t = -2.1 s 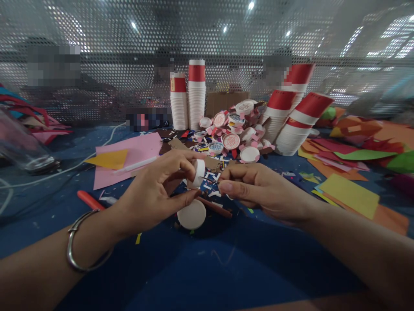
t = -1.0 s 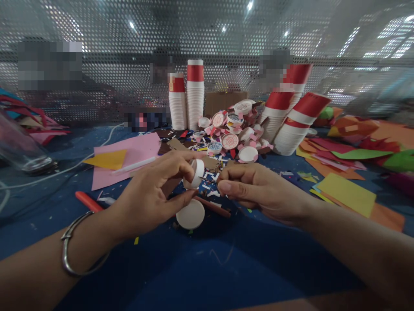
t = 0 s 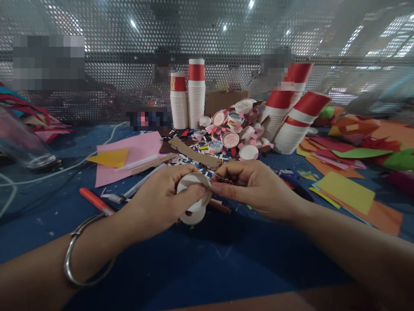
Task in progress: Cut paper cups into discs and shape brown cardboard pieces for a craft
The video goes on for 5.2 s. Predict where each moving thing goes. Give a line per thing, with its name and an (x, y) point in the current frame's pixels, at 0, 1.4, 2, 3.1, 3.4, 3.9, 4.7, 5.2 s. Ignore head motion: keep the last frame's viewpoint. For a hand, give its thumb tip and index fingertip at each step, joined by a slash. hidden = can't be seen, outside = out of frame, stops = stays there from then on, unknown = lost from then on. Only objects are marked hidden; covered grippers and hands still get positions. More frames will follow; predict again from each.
white paper cup base: (194, 192) (197, 179) (202, 184) (200, 187) (198, 187) (198, 191) (205, 179) (204, 178)
small metal thread snips: (220, 177) (216, 175) (216, 177) (219, 176) (218, 174) (222, 167) (222, 167) (225, 165)
left hand: (206, 187)/(207, 194) (210, 180)/(217, 180) (215, 187)/(228, 180) (213, 183)/(223, 185) (213, 182)/(217, 194) (212, 184)/(215, 192) (213, 177)/(207, 174) (220, 188)/(220, 173)
right hand: (209, 191)/(216, 194) (213, 186)/(218, 184) (214, 190)/(222, 191) (215, 183)/(229, 196) (215, 183)/(227, 197) (216, 176)/(233, 192) (213, 185)/(213, 181) (215, 182)/(217, 179)

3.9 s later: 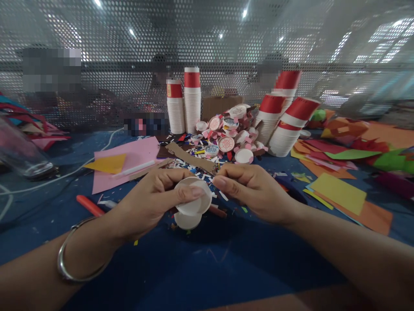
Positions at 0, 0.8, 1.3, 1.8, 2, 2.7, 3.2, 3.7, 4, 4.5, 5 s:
white paper cup base: (193, 196) (200, 184) (199, 184) (200, 204) (197, 203) (193, 186) (189, 174) (190, 176) (191, 179) stops
small metal thread snips: (216, 173) (216, 172) (219, 170) (221, 180) (223, 179) (219, 173) (218, 174) (215, 178) (216, 178) (215, 182) (215, 182)
left hand: (207, 190)/(209, 198) (207, 183)/(201, 180) (214, 193)/(215, 178) (205, 178)/(219, 199) (201, 181)/(214, 192) (190, 206)/(201, 173) (191, 192)/(194, 161) (194, 195)/(197, 167) (195, 197)/(198, 171) stops
right hand: (210, 182)/(227, 196) (207, 190)/(208, 186) (209, 188)/(212, 184) (208, 199)/(213, 197) (209, 194)/(213, 193) (217, 170)/(221, 192) (210, 181)/(213, 198) (206, 186)/(209, 203) (207, 187)/(212, 204) (205, 191)/(207, 205) (207, 194)/(214, 210)

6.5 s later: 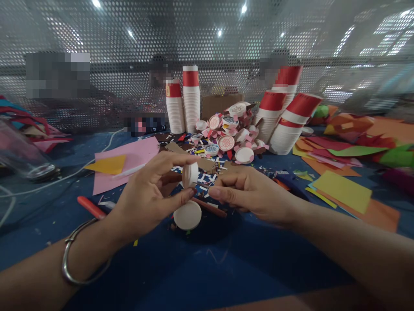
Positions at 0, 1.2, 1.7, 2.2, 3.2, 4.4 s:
white paper cup base: (190, 176) (192, 177) (192, 181) (193, 204) (196, 199) (195, 201)
small metal thread snips: (217, 178) (217, 173) (217, 169) (218, 181) (216, 177) (217, 171)
left hand: (196, 191)/(202, 161) (193, 195)/(199, 167) (198, 193)/(200, 166) (202, 182)/(205, 212) (210, 192)/(206, 201) (211, 187)/(210, 205)
right hand: (206, 194)/(227, 209) (209, 180)/(226, 202) (211, 176)/(228, 197) (200, 194)/(216, 193) (199, 187)/(215, 192) (202, 185)/(211, 191)

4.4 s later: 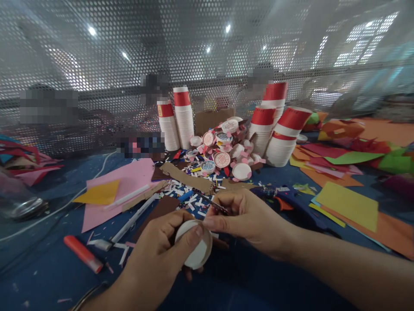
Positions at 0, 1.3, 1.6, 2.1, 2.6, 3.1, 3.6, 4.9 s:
white paper cup base: (194, 244) (194, 253) (194, 252) (194, 255) (194, 250) (192, 248) (194, 252) (195, 243)
small metal thread snips: (216, 206) (218, 212) (216, 214) (218, 211) (217, 211) (217, 212) (214, 218) (213, 200)
left hand: (211, 224)/(212, 244) (214, 235)/(211, 249) (216, 237)/(208, 249) (216, 237)/(209, 255) (209, 227)/(205, 258) (208, 222)/(210, 240) (214, 240)/(205, 256) (215, 227)/(220, 246)
right hand: (200, 228)/(212, 227) (203, 238)/(211, 233) (200, 239)/(210, 233) (204, 236)/(210, 233) (204, 229)/(213, 232) (201, 233)/(209, 230) (197, 242)/(204, 231) (197, 221)/(207, 223)

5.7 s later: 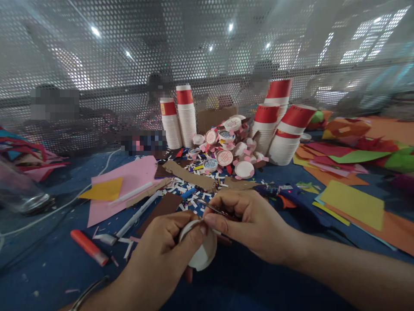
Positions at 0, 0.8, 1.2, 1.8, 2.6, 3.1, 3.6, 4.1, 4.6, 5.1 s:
white paper cup base: (198, 244) (200, 247) (201, 252) (203, 255) (192, 225) (195, 227) (196, 230) (193, 233) (194, 232) (197, 221)
small metal thread snips: (217, 211) (218, 212) (219, 218) (221, 211) (205, 206) (210, 213) (211, 216) (211, 214) (213, 213) (213, 207)
left hand: (218, 234)/(210, 251) (211, 229)/(203, 259) (213, 238)/(201, 270) (215, 236)/(208, 267) (202, 210)/(202, 223) (202, 218)/(205, 233) (205, 219)/(203, 241) (208, 219)/(203, 236) (204, 215)/(200, 236) (154, 143)/(156, 141)
right hand: (198, 229)/(209, 227) (202, 235)/(209, 226) (200, 244)/(209, 231) (205, 236)/(213, 229) (202, 221)/(207, 223) (204, 231)/(219, 233) (206, 238)/(226, 237) (207, 229)/(223, 237) (210, 227)/(227, 235) (209, 221)/(229, 225)

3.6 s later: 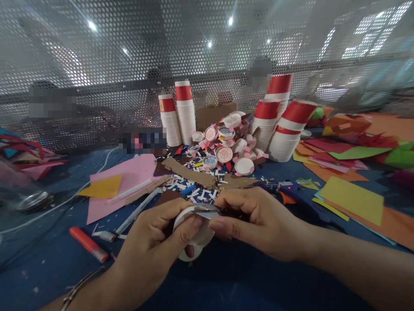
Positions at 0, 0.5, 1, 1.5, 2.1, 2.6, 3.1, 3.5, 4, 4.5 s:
white paper cup base: (195, 226) (192, 229) (193, 228) (197, 217) (198, 212) (198, 212) (198, 212) (196, 212) (198, 221) (199, 216)
small metal thread snips: (210, 212) (211, 209) (212, 209) (212, 203) (212, 202) (213, 204) stops
left hand: (204, 215)/(202, 237) (207, 214)/(203, 231) (203, 211)/(199, 232) (153, 140)/(155, 137) (160, 138)/(151, 127) (164, 138)/(150, 125) (155, 132)/(152, 125) (158, 135)/(153, 127) (188, 211)/(190, 192) (191, 212)/(199, 215)
right hand: (205, 234)/(225, 233) (206, 225)/(222, 233) (209, 223)/(227, 231) (208, 217)/(228, 221) (210, 214)/(225, 218) stops

